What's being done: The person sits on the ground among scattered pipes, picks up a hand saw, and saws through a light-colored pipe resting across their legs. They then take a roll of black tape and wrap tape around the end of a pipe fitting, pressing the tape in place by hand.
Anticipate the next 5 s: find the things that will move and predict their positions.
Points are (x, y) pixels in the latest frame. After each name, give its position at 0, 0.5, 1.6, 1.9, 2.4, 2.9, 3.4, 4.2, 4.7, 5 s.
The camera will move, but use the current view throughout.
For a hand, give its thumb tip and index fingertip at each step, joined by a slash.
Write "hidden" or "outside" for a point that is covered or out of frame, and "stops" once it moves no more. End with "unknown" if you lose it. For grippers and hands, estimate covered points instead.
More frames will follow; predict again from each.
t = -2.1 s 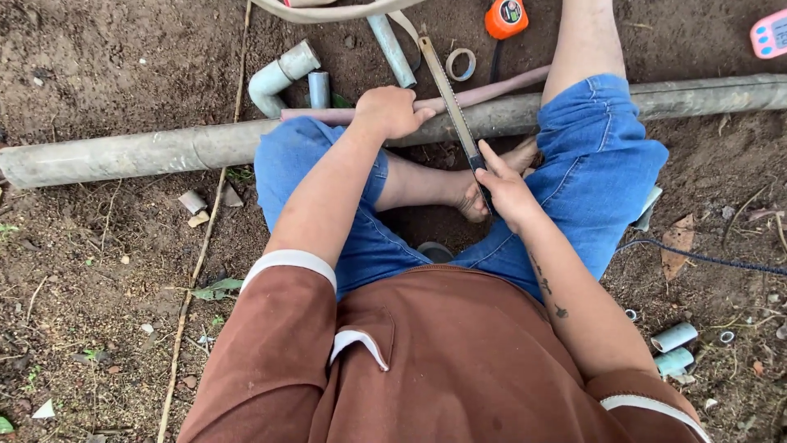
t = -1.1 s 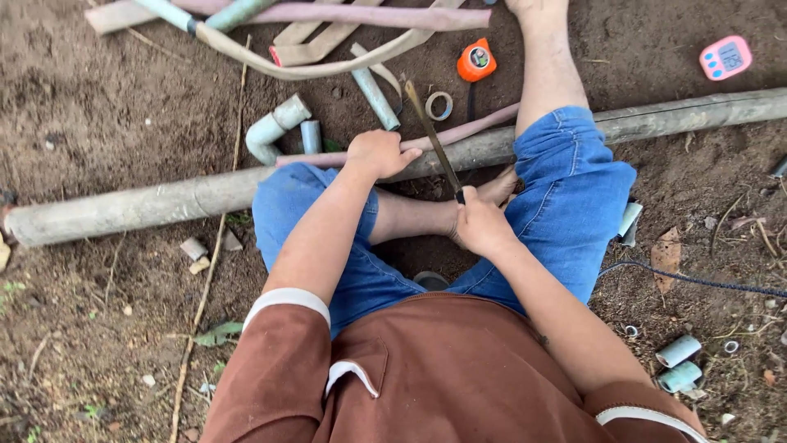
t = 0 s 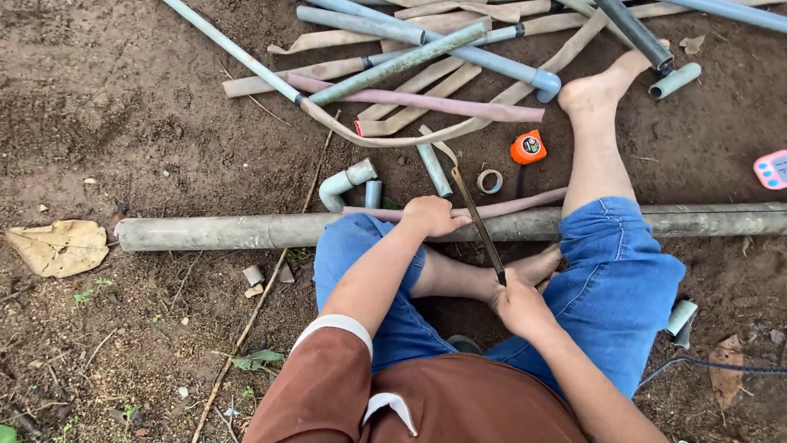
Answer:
hand saw with black handle: (481, 229) (479, 228) (484, 211) (489, 208) (487, 205) (489, 203) (493, 220) (480, 210) (477, 208) (482, 219)
right hand: (503, 283)/(503, 285) (508, 284)/(505, 282) (506, 273)/(503, 263) (509, 268)/(511, 261) (509, 262)/(511, 253) (513, 261)/(515, 252) (519, 279)/(522, 278) (500, 271)/(502, 270) (503, 266)/(504, 265) (508, 279)/(512, 279)

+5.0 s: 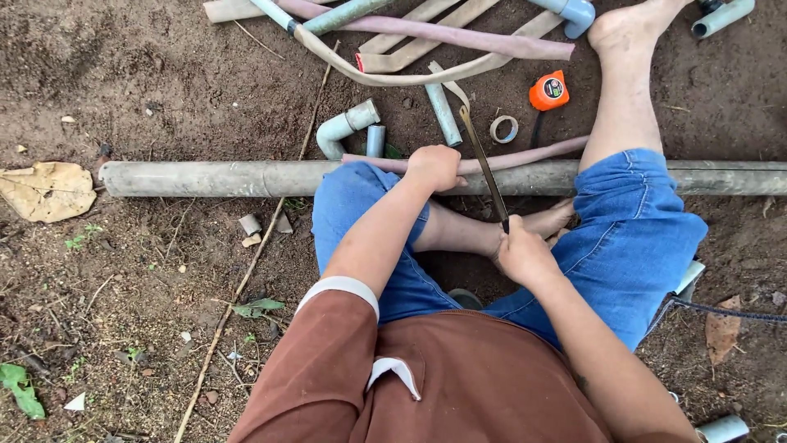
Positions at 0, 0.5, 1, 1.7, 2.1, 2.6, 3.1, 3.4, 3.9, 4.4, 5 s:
hand saw with black handle: (486, 169) (487, 166) (483, 164) (479, 157) (482, 160) (484, 162) (499, 155) (486, 168) (483, 167) (481, 162) (476, 163)
right hand: (507, 233)/(511, 233) (508, 232)/(512, 232) (507, 227)/(508, 224) (503, 215)/(503, 213) (507, 222)/(509, 219) (506, 224)/(510, 221) (500, 221)/(502, 215) (499, 229)/(499, 216) (498, 234)/(504, 209) (503, 233)/(503, 197) (500, 228)/(497, 194)

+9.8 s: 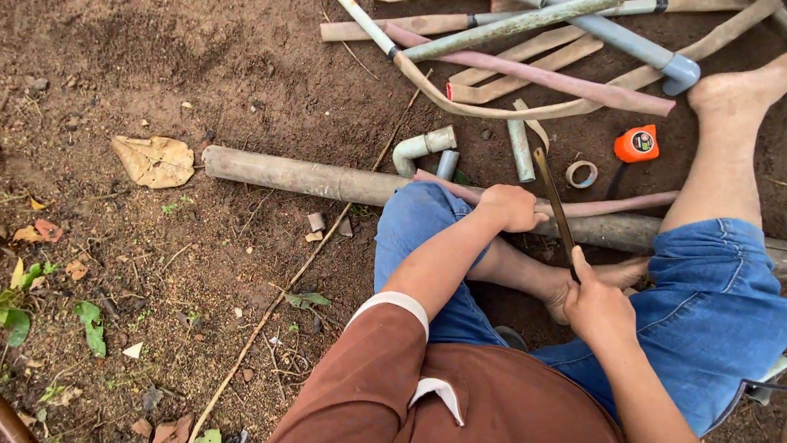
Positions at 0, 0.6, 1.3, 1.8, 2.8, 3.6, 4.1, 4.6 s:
hand saw with black handle: (558, 212) (555, 212) (552, 199) (550, 209) (539, 218) (545, 208) (557, 196) (562, 203)
pink hose piece: (544, 210) (540, 209) (541, 208) (533, 209) (524, 214) (532, 196) stops
left hand: (542, 220)/(520, 213) (541, 218)/(518, 211) (540, 218)/(519, 212) (538, 219)/(517, 213) (522, 221)/(512, 198) (230, 211)/(251, 205) (250, 218)/(260, 213) (310, 159)/(311, 156)
right hand: (575, 282)/(581, 247) (575, 284)/(580, 248) (567, 266)/(573, 232) (567, 277)/(573, 242) (550, 286)/(554, 246) (557, 277)/(564, 238) (567, 267)/(577, 231) (575, 275)/(586, 237)

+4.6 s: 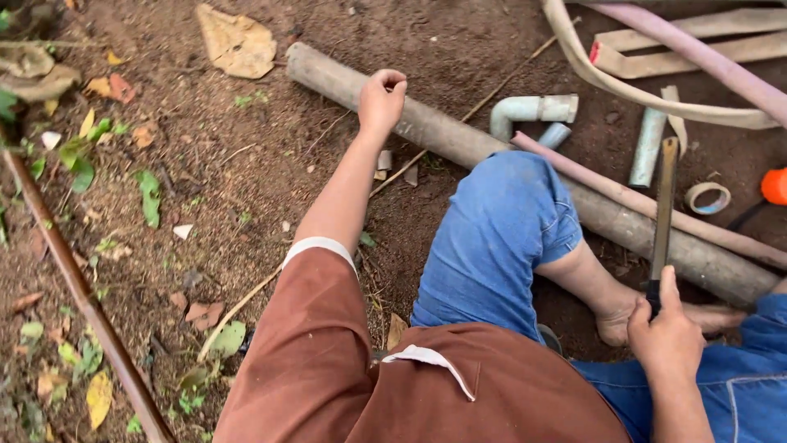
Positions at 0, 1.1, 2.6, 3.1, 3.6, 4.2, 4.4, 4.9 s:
hand saw with black handle: (662, 224) (672, 199) outside stops
black tape roll: hidden (435, 10) (584, 210) (615, 240) (631, 241) (649, 253) (638, 255) (636, 258)
left hand: (399, 84)/(401, 80) (440, 28)/(435, 27) (560, 234)/(584, 215) (595, 276)/(611, 256) (627, 279)/(640, 260) (633, 285)/(647, 264) (624, 286)/(643, 265) (617, 291)/(639, 274)
right hand: (643, 307)/(676, 273) (616, 308)/(640, 276) (624, 289)/(637, 274) (619, 271)/(644, 258) (639, 268)/(652, 264) (658, 283)/(669, 279) (643, 281)/(652, 281) (634, 287)/(626, 294)

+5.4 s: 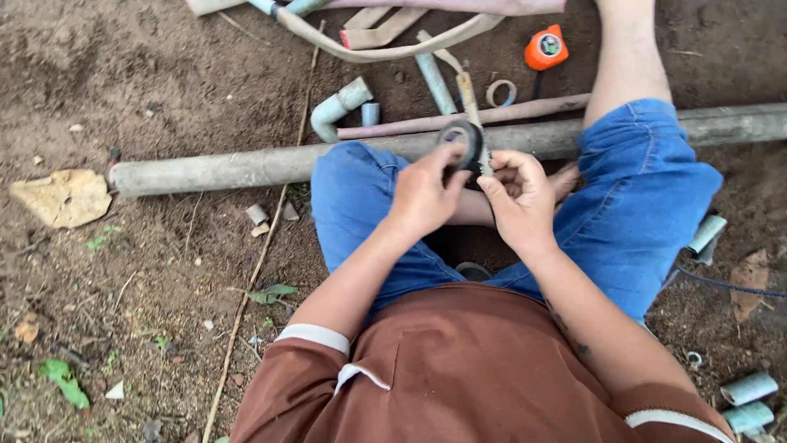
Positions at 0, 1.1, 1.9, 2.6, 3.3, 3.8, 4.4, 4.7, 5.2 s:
black tape roll: (460, 145) (471, 133) (557, 147) (567, 153) (533, 167) (513, 156) (485, 180) (480, 180) (478, 179)
short straight pale blue pipe: (435, 82) hidden (431, 80) (276, 31) (305, 147) (334, 131) (457, 131) stops
left hand: (464, 174)/(461, 149) (476, 148)/(471, 138) (450, 83)/(417, 93) (321, 42)/(330, 14) (307, 175)/(295, 158) (332, 144)/(322, 125) (438, 154)/(450, 123) (441, 153)/(453, 131) (444, 151)/(453, 134)
right hand: (484, 177)/(495, 159) (495, 171)/(534, 131) (544, 172)/(554, 163) (545, 179)/(563, 177) (520, 185)/(535, 181) (515, 173)/(509, 166) (488, 202)/(486, 189) (486, 203)/(484, 193) (489, 191)/(483, 190)

